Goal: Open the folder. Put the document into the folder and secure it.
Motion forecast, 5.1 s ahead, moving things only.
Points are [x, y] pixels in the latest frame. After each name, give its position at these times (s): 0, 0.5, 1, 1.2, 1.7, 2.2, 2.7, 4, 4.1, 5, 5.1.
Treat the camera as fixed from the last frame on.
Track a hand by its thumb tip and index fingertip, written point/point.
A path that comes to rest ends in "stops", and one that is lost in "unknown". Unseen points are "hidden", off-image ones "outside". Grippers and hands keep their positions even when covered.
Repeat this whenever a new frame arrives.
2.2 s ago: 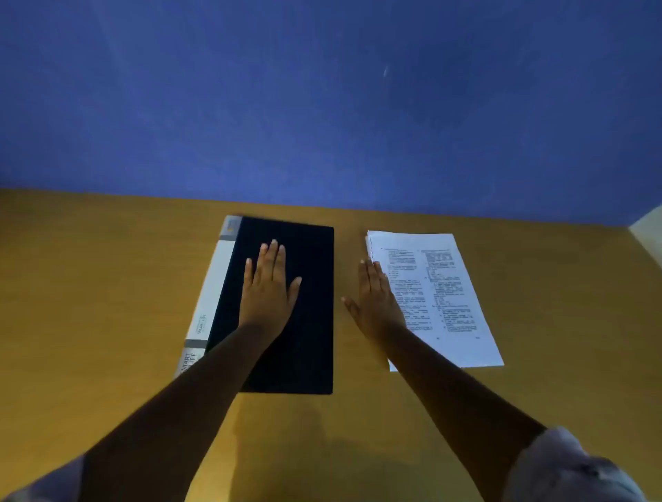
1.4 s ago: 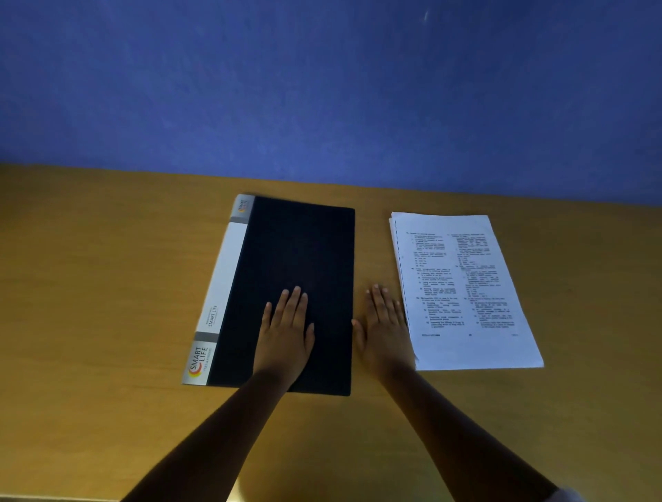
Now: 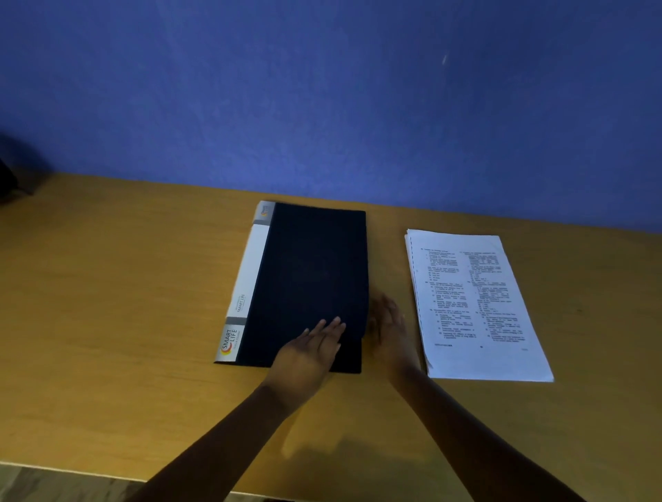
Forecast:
black clip folder: [302, 287] [269, 274] [247, 278] [256, 283] [262, 295] stops
left hand: [339, 346]/[342, 329] [186, 310]/[180, 291] [130, 339]/[130, 330] [146, 349]/[160, 348] [194, 316]/[199, 331] [218, 313]/[212, 324] [217, 307]/[217, 288] [223, 314]/[222, 298] [237, 317]/[229, 296] [433, 338]/[429, 346] [437, 332]/[436, 339]
right hand: [373, 322]/[380, 293] [311, 341]/[318, 307] [329, 345]/[334, 312] [341, 354]/[341, 320] [336, 339]/[342, 315] [272, 285]/[297, 287] [271, 286]/[300, 282] [300, 305]/[300, 297] [312, 307]/[312, 296] [507, 341]/[536, 330] [504, 341]/[534, 329]

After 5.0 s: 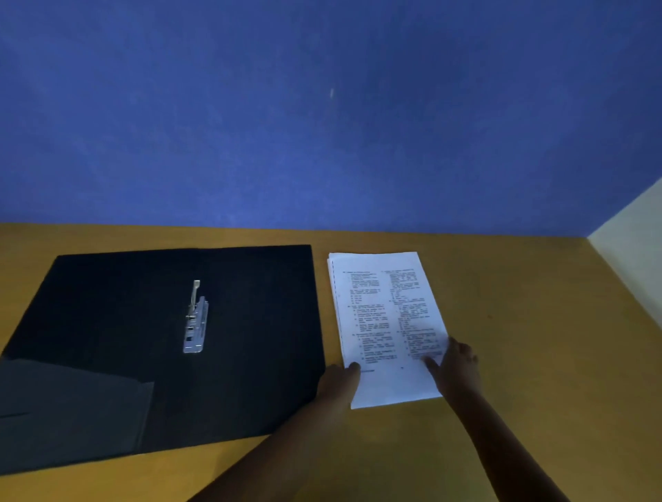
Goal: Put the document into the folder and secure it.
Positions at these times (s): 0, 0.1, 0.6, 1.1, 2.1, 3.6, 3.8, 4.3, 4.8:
stack of printed pages: [387, 324] [387, 324] [388, 324] [388, 322] [372, 297] [294, 293] [297, 272] [296, 267] [296, 266]
left hand: [353, 366]/[353, 374] [357, 359]/[359, 366] [359, 326]/[364, 341] [352, 331]/[347, 339] [349, 310]/[341, 304] [227, 276]/[232, 280] [219, 264]/[221, 261] [236, 276]/[229, 270] [243, 295]/[237, 298]
right hand: [426, 357]/[452, 342] [424, 358]/[451, 341] [422, 356]/[450, 331] [422, 356]/[448, 330] [427, 328]/[425, 317] [366, 277]/[359, 284] [367, 254]/[358, 259] [349, 276]/[356, 266] [347, 299]/[353, 300]

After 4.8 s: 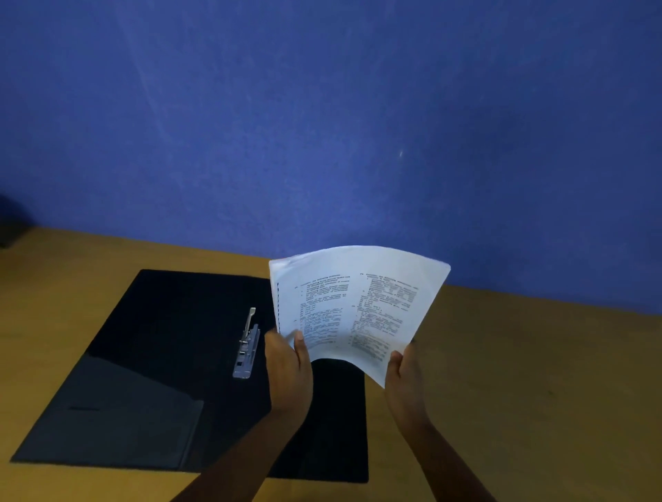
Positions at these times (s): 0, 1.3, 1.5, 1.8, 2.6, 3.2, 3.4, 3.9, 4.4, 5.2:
stack of printed pages: [350, 308] [320, 359] [339, 362] [358, 367] stops
left hand: [298, 331]/[292, 332] [229, 380]/[218, 352] [253, 383]/[243, 356] [272, 390]/[264, 362] [271, 393]/[262, 362] [350, 496]/[354, 436] [353, 459]/[350, 426] [355, 464]/[342, 421] [282, 417]/[287, 385] [269, 384]/[278, 361]
right hand: [396, 350]/[402, 351] [378, 390]/[363, 368] [394, 395]/[380, 372] [413, 394]/[403, 373] [413, 381]/[406, 371] [393, 326]/[374, 303] [380, 302]/[365, 281] [372, 305]/[359, 284] [417, 372]/[417, 363] [382, 348]/[396, 329]

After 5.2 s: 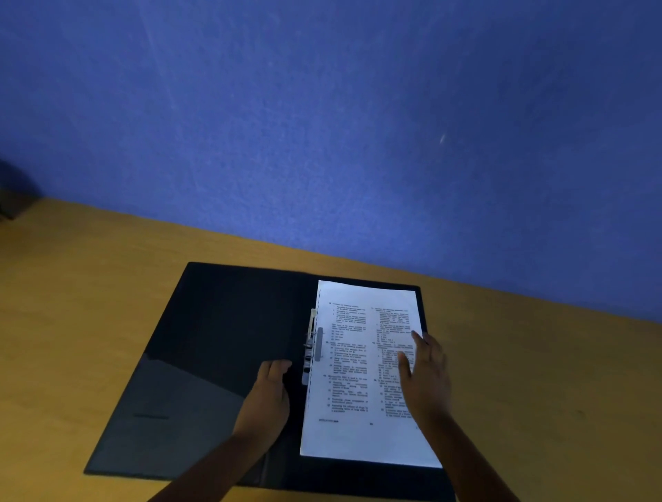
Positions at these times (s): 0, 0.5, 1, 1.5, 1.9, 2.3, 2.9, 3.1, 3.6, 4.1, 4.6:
left hand: [278, 383]/[288, 359] [292, 394]/[292, 363] [372, 490]/[375, 433] [373, 483]/[359, 411] [334, 427]/[314, 391] [350, 447]/[330, 398] [361, 488]/[353, 423] [335, 410]/[310, 370] [320, 407]/[301, 377] [315, 334]/[300, 305] [316, 337]/[315, 322]
right hand: [401, 353]/[416, 332] [416, 358]/[434, 341] [407, 302]/[395, 274] [410, 311]/[400, 275] [423, 342]/[434, 319] [422, 342]/[434, 320] [422, 351]/[429, 329] [423, 351]/[428, 332] [422, 361]/[424, 345] [364, 366]/[384, 334] [371, 364]/[383, 335]

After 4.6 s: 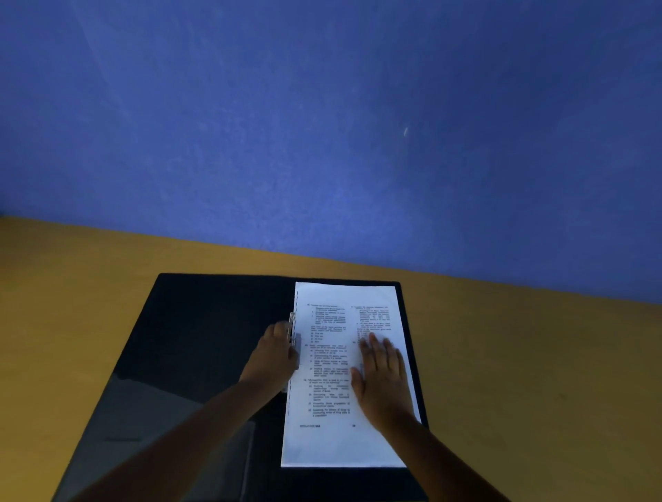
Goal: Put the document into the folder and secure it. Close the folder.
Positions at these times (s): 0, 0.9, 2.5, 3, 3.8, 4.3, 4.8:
black clip folder: [262, 386] [262, 386] [270, 380] [261, 385] [357, 383] stops
left hand: [295, 341]/[293, 326] [322, 389]/[303, 343] unknown
right hand: [353, 364]/[364, 334] [354, 367]/[364, 337] [398, 419]/[421, 393] [411, 409]/[414, 399] [460, 404]/[436, 418] [445, 436]/[435, 428] [436, 427]/[429, 419]

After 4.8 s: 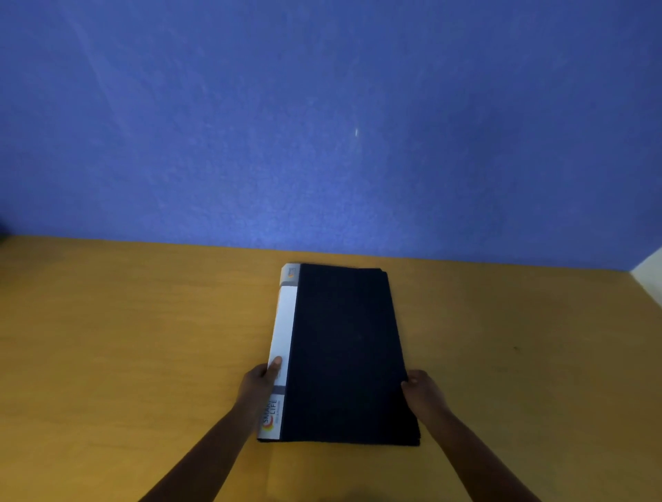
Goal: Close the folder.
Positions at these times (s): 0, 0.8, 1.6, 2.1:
black clip folder: [336, 352] [270, 349] [151, 323] [154, 317]
left hand: [279, 358]/[284, 371] [197, 352]/[202, 351] [72, 331]/[83, 336] [85, 320]/[79, 312]
right hand: [406, 379]/[402, 376] [336, 394]/[323, 386] [209, 354]/[205, 348] [209, 347]/[215, 339]

